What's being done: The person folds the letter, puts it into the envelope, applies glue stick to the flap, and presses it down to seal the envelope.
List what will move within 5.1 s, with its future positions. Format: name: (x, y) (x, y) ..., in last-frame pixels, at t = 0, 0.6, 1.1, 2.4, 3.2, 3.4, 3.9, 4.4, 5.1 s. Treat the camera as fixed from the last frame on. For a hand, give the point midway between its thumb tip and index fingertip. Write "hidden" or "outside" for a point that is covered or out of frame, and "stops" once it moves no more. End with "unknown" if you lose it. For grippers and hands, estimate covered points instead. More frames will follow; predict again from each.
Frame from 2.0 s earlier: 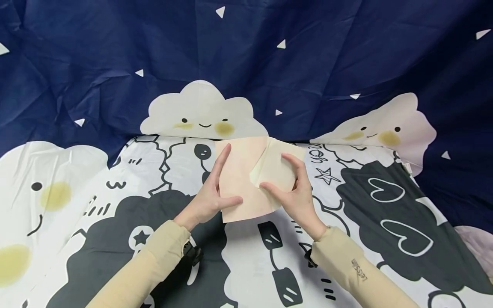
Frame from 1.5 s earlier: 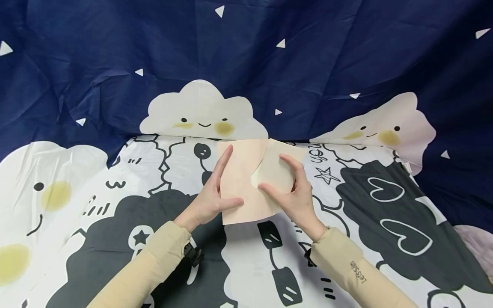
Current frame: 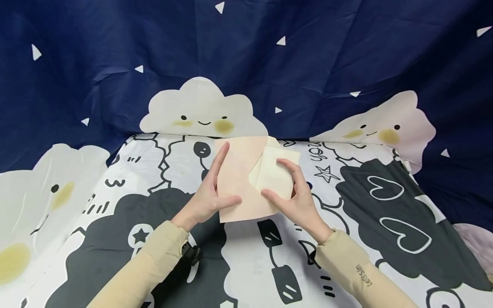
folded cream letter: (277, 172) (277, 172) (274, 174) (269, 177) (265, 179) (265, 179) (263, 180) stops
left hand: (240, 171) (239, 170) (238, 169) (242, 171) (246, 172) (246, 173) (250, 176) stops

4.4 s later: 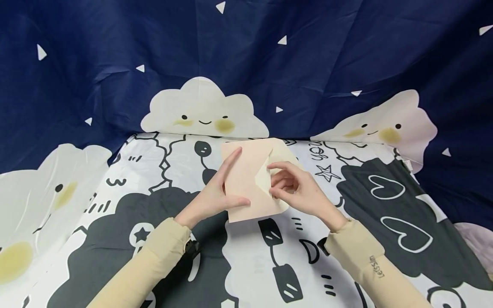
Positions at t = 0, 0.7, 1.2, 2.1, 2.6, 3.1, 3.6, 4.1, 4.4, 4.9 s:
pink envelope: (252, 179) (253, 179) (253, 179) (254, 181) (253, 176) (245, 159) (243, 152) (253, 160) (256, 166) (254, 160)
folded cream letter: (263, 180) (261, 179) (260, 179) (260, 182) (258, 176) (253, 153) (250, 146) (258, 154) (259, 160) (255, 153)
left hand: (251, 174) (252, 174) (252, 174) (255, 177) (251, 172) (240, 157) (239, 153) (238, 163) (240, 169) (238, 164)
right hand: (274, 180) (270, 180) (267, 181) (268, 183) (268, 176) (274, 173) (267, 170) (279, 173) (283, 177) (288, 164)

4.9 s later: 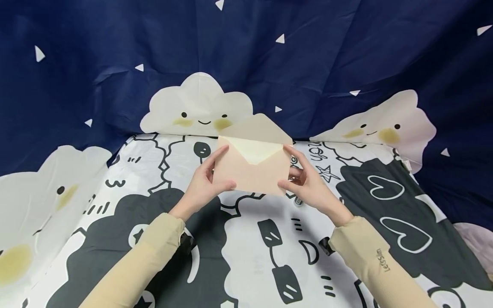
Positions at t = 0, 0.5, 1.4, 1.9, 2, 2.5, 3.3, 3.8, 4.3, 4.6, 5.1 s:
pink envelope: (253, 161) (253, 161) (255, 165) (255, 171) (255, 173) (253, 180) (251, 194) (252, 198) (251, 201) stops
folded cream letter: (254, 154) (254, 155) (255, 159) (255, 165) (255, 167) (254, 173) (252, 188) (251, 191) stops
left hand: (237, 165) (237, 165) (239, 168) (239, 173) (240, 175) (239, 181) (239, 196) (238, 199) (239, 201) stops
right hand: (287, 165) (287, 166) (285, 172) (284, 177) (284, 178) (282, 184) (277, 198) (277, 200) (275, 203) stops

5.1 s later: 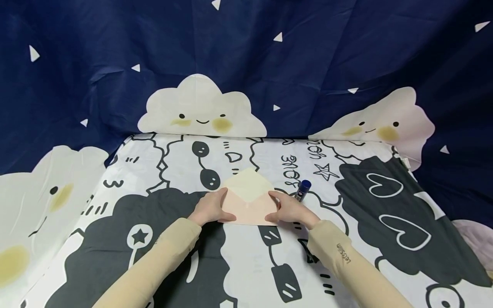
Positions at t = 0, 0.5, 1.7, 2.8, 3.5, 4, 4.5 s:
blue and white glue stick: (300, 195) (300, 195) (300, 195) (298, 196) (273, 194) (256, 194) (254, 193)
blue glue stick cap: (305, 185) (305, 185) (305, 185) (302, 187) (282, 184) (270, 183) (272, 182)
left hand: (238, 204) (238, 204) (238, 204) (239, 203) (252, 193) (259, 191) (262, 190)
right hand: (273, 204) (273, 204) (275, 202) (301, 185) (277, 185) (262, 185) (262, 183)

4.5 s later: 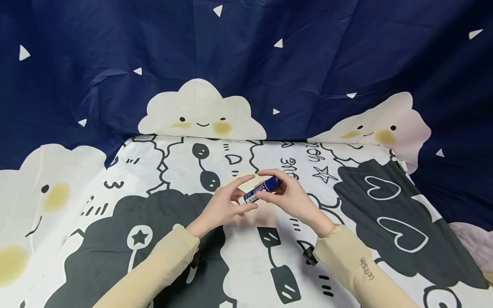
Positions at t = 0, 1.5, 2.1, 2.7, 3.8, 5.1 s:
blue and white glue stick: (254, 194) (210, 191) (236, 187) (242, 185) (242, 181) (247, 177)
blue glue stick cap: (272, 183) (327, 177) (304, 189) (305, 200) stops
left hand: (262, 192) (219, 196) (242, 191) (249, 189) (248, 183) (255, 177)
right hand: (262, 184) (320, 179) (303, 192) (306, 203) (304, 204) (256, 190)

